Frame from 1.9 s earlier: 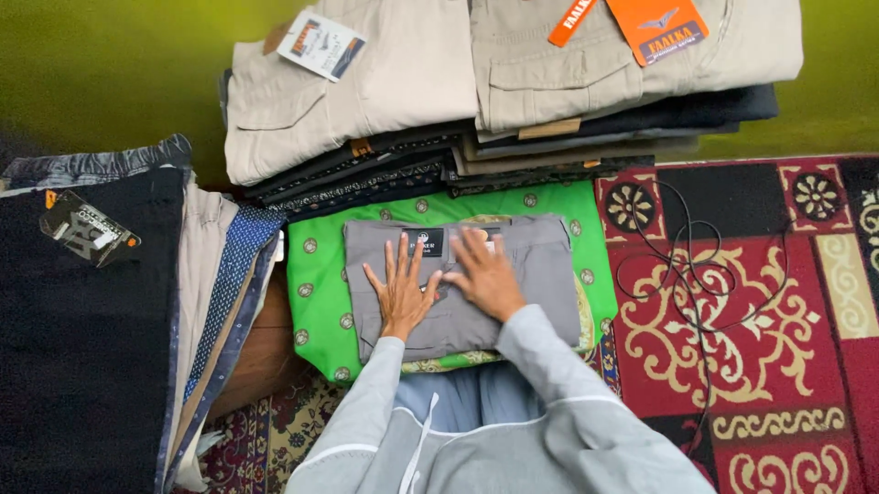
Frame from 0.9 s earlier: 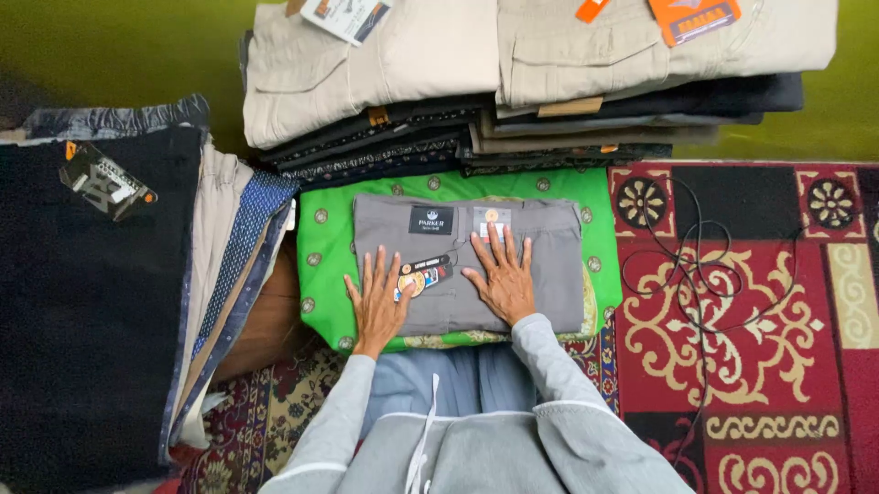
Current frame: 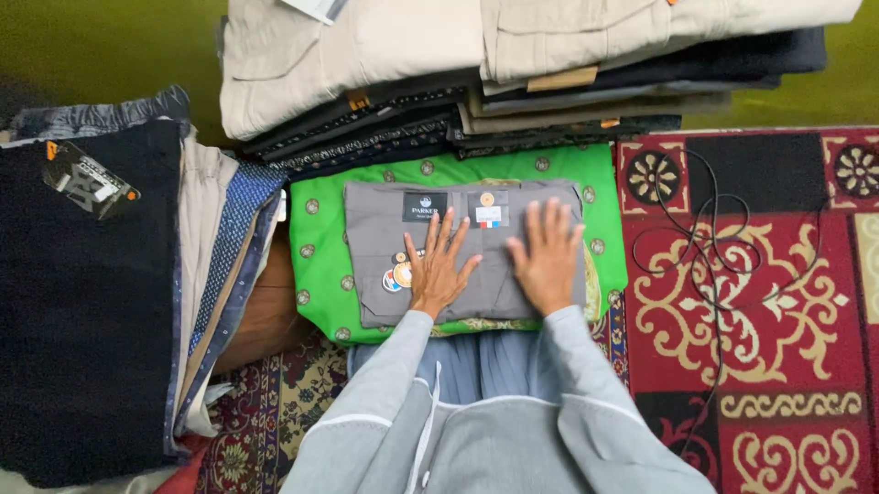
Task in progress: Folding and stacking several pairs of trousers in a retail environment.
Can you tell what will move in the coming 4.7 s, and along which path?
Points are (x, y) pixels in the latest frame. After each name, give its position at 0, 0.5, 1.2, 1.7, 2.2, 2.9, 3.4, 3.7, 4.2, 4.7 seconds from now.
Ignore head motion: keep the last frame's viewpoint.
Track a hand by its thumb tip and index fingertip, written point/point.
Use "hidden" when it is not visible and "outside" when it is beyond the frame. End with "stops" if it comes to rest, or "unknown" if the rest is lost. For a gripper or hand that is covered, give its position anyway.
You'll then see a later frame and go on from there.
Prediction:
gray folded cargo trousers: (467, 254) (467, 254) (464, 247) (473, 247) (461, 252) outside outside outside outside outside
left hand: (479, 258)/(467, 220) (452, 260)/(447, 225) (381, 288)/(354, 272) (388, 291)/(377, 307) (359, 283)/(362, 263) (143, 30)/(128, 15) (242, 94)/(238, 103) outside (434, 1)/outside (436, 3)/outside
right hand: (508, 241)/(529, 203) (501, 282)/(516, 244) (553, 270)/(583, 251) (559, 271)/(574, 256) (559, 270)/(558, 253) outside (477, 12)/outside outside outside outside

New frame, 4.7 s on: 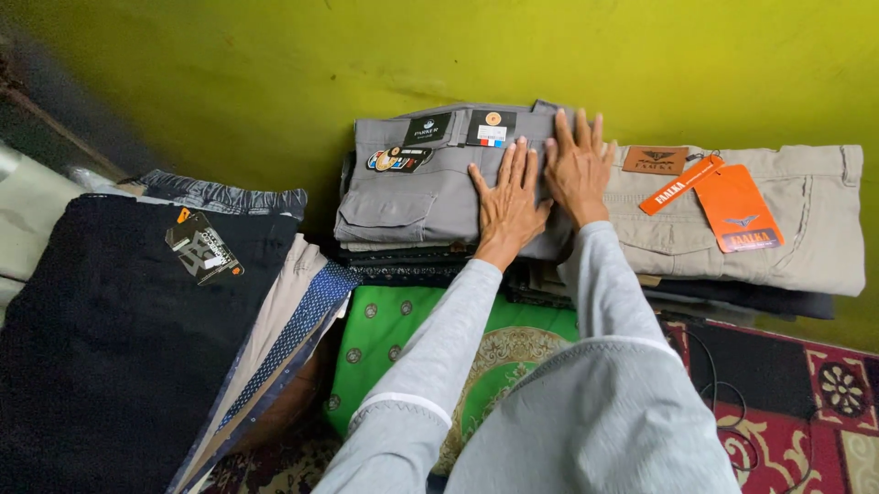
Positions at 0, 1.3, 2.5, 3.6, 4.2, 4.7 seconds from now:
black trousers with hang tag: (135, 346) (135, 346) (130, 371) (65, 401) (460, 452) (484, 431)
left hand: (547, 201)/(533, 152) (466, 191)/(469, 165) (238, 358)/(167, 338) (170, 481)/(123, 473) (288, 488)/(302, 473) (315, 488)/(345, 463)
right hand: (549, 142)/(558, 114) (537, 228)/(513, 191) (289, 250)/(313, 216) (181, 279)/(137, 241) outside/(646, 459) (579, 430)/(576, 397)

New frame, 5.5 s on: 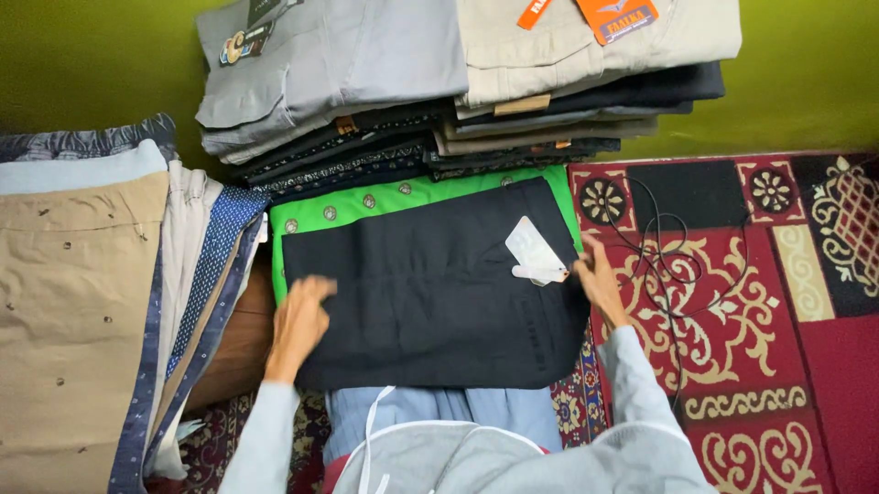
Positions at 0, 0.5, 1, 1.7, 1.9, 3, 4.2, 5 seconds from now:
left hand: (316, 308)/(331, 293) (323, 249)/(318, 239) (302, 237)/(302, 228) (304, 244)/(297, 240) (300, 246)/(291, 236) (320, 275)/(300, 256) (437, 219)/(441, 194) (402, 240)/(407, 227)
right hand: (573, 265)/(581, 236) (568, 246)/(571, 235) (538, 230)/(553, 205) (440, 265)/(453, 234) (440, 264)/(454, 234) (559, 271)/(591, 234) (464, 243)/(477, 222) (557, 240)/(579, 223)

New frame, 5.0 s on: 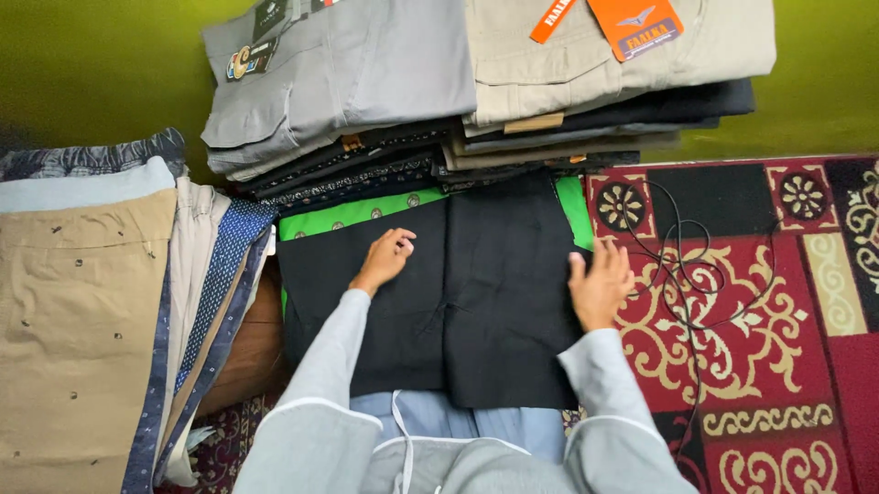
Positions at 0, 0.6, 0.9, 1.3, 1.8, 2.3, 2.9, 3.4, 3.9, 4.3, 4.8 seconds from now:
black trousers with hang tag: (442, 295) (443, 297) (440, 299) (432, 291) (434, 293) (432, 292) (428, 292) (427, 287) stops
left hand: (411, 251)/(415, 238) (395, 225)/(403, 235) (340, 252)/(356, 265) (394, 290)/(378, 274) (285, 266)/(297, 261) (502, 251)/(512, 228) (503, 267)/(523, 234) (510, 256)/(527, 244) (507, 253)/(522, 241) (507, 250)/(513, 244) (510, 248)/(508, 240)
right hand: (571, 255)/(594, 238) (542, 266)/(539, 253) (413, 249)/(412, 236) (516, 196)/(514, 172) (551, 224)/(546, 221) (559, 290)/(553, 281) (552, 259)/(553, 260) (540, 236)/(548, 236) (541, 236)/(543, 238) (513, 241)/(519, 239) (548, 235)/(559, 230)

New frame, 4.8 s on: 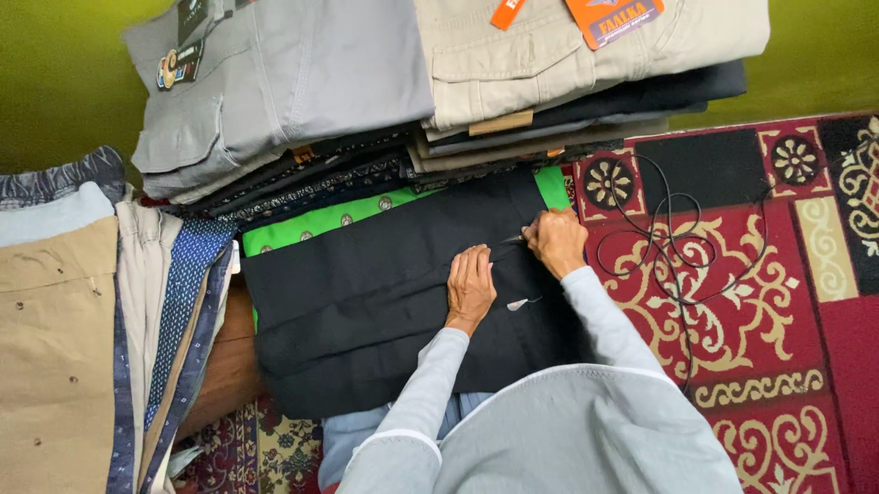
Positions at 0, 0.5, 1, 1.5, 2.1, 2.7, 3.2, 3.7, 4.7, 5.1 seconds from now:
black trousers with hang tag: (408, 295) (416, 301) (417, 300) (406, 298) (422, 302) (428, 306) stops
left hand: (491, 258)/(489, 250) (495, 268)/(490, 248) (345, 357)/(334, 303) (270, 281)/(270, 266) (267, 278)/(263, 273) (451, 283)/(439, 254) (318, 280)/(288, 257) (429, 266)/(403, 236) (316, 357)/(268, 342) (294, 391)/(282, 394)
right hand: (532, 237)/(544, 231) (536, 288)/(538, 250) (559, 283)/(541, 254) (519, 199)/(534, 187) (501, 221)/(503, 207) (444, 254)/(450, 223) (445, 253)/(450, 222) (446, 253)/(451, 222) (440, 259)/(446, 228) (421, 284)/(434, 248)

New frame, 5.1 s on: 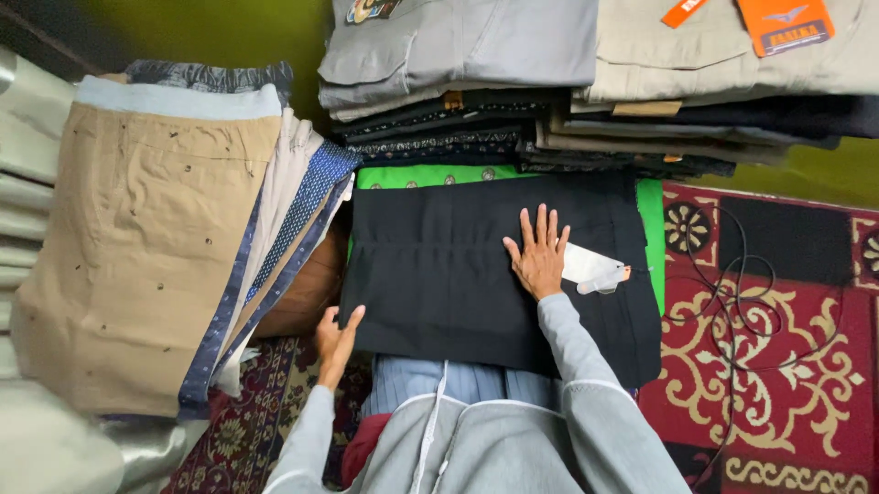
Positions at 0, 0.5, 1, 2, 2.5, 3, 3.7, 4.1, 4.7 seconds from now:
black trousers with hang tag: (499, 270) (511, 273) (543, 270) (561, 260) (561, 260) (545, 264) (578, 262) (604, 261) (610, 272)
left hand: (362, 308)/(349, 310) (379, 299)/(374, 287) (458, 303)/(454, 287) (500, 223)/(470, 190) (511, 296)/(499, 257) (453, 330)/(435, 333) (469, 296)/(479, 293) (615, 279)/(604, 234) (627, 333)/(623, 265)
right hand: (504, 241)/(524, 212) (450, 248)/(459, 230) (496, 291)/(475, 275) (535, 299)/(539, 274) (548, 288)/(553, 265) (601, 256)/(620, 244) (507, 282)/(504, 269) (647, 282)/(650, 271) (643, 325)/(654, 331)

